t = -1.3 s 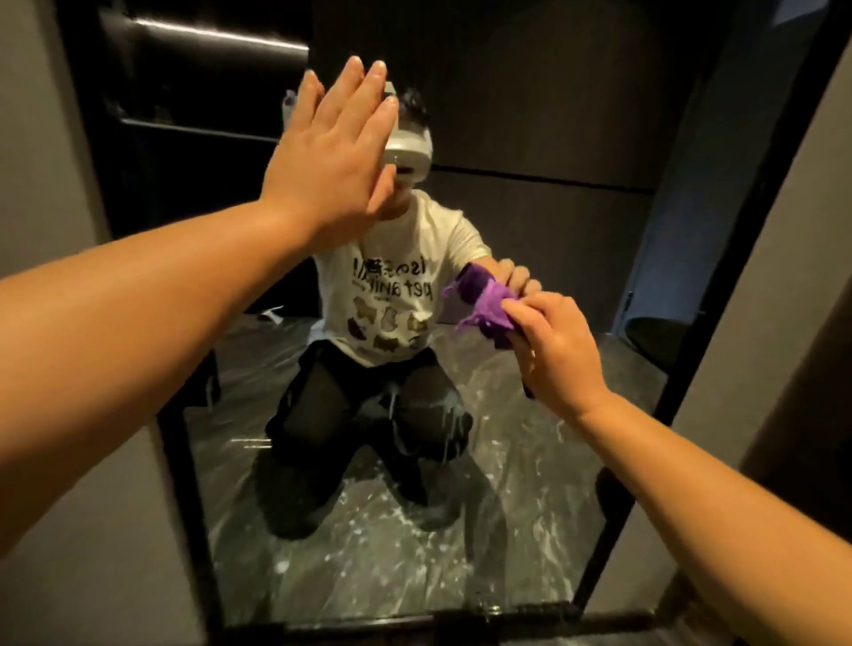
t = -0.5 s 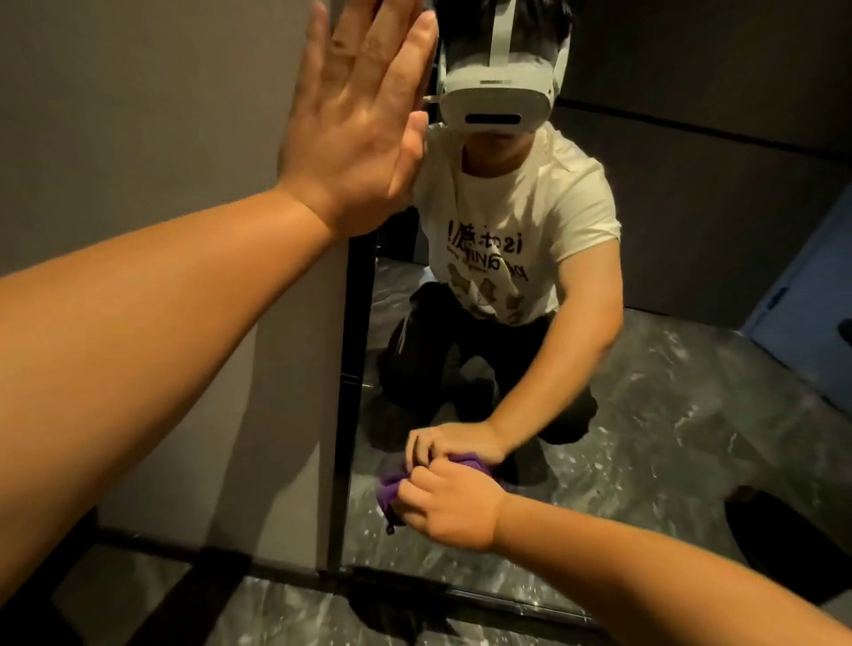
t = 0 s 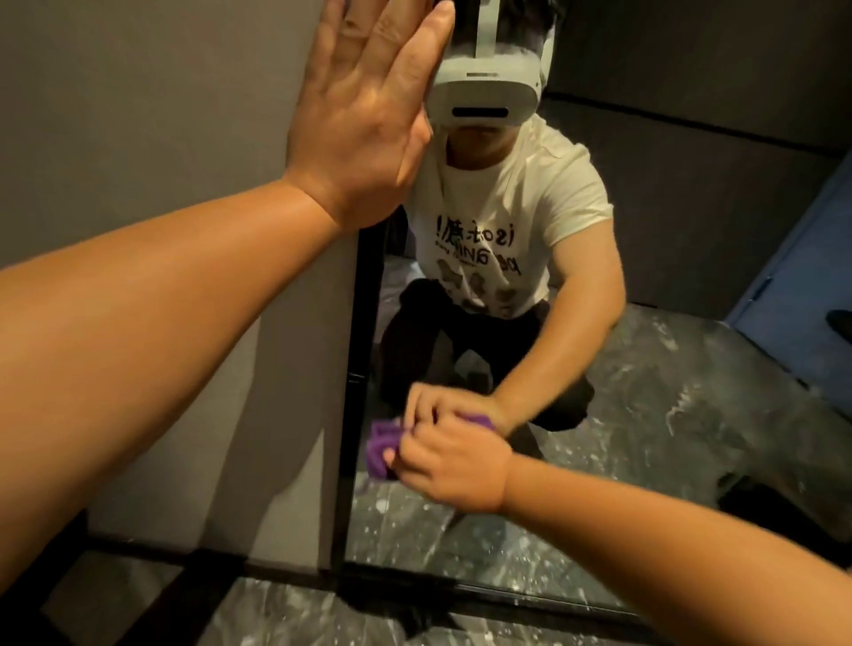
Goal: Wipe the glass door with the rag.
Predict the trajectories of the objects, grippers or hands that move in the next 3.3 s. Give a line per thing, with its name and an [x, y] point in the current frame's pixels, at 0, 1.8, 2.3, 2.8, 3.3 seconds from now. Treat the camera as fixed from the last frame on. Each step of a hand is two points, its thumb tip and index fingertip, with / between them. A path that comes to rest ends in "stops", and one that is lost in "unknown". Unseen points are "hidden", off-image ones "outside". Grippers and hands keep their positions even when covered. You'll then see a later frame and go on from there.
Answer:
purple rag: [389, 453] [631, 398] [575, 534] outside [776, 430]
left hand: [414, 99]/outside [605, 161]/[612, 54] [600, 161]/[611, 59] unknown
right hand: [412, 467]/[402, 452] [649, 405]/[643, 399] [597, 549]/[587, 538] outside [796, 445]/[792, 458]

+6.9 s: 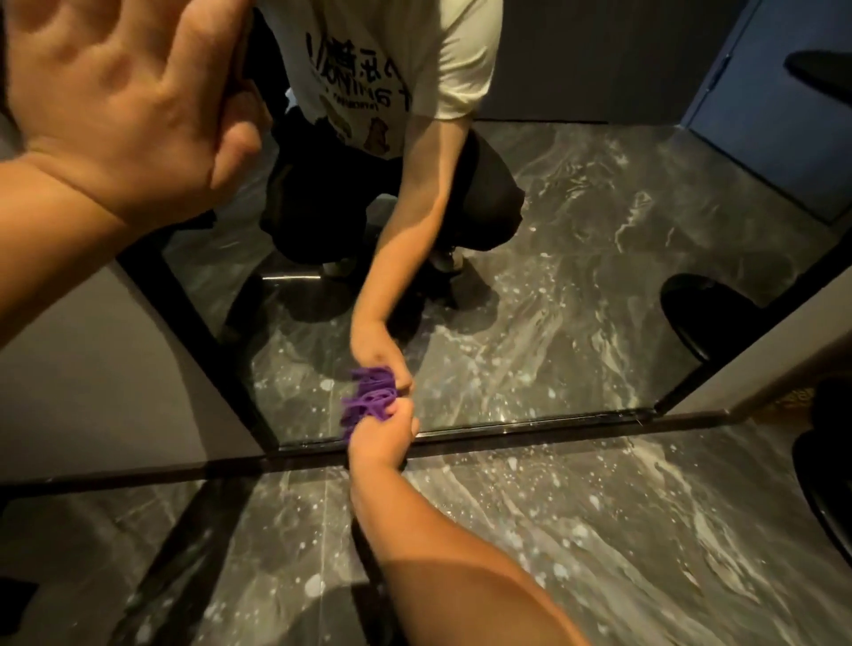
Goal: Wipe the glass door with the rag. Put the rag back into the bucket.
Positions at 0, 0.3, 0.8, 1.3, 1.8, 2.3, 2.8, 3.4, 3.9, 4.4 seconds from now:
purple rag: [370, 406] [475, 362] [466, 317] [231, 305] [355, 423] [415, 416] [502, 425] outside hidden hidden
left hand: [242, 80]/outside [258, 95]/outside [209, 85]/outside [188, 57]/outside [196, 81]/outside [211, 96]/outside [202, 81]/outside [287, 150]/[323, 48] unknown
right hand: [367, 420]/[364, 412] [484, 377]/[483, 362] [489, 338]/[487, 309] [249, 305]/[228, 294] [329, 470]/[335, 460] [429, 464]/[433, 454] [515, 424]/[484, 402] outside/[793, 184] unknown

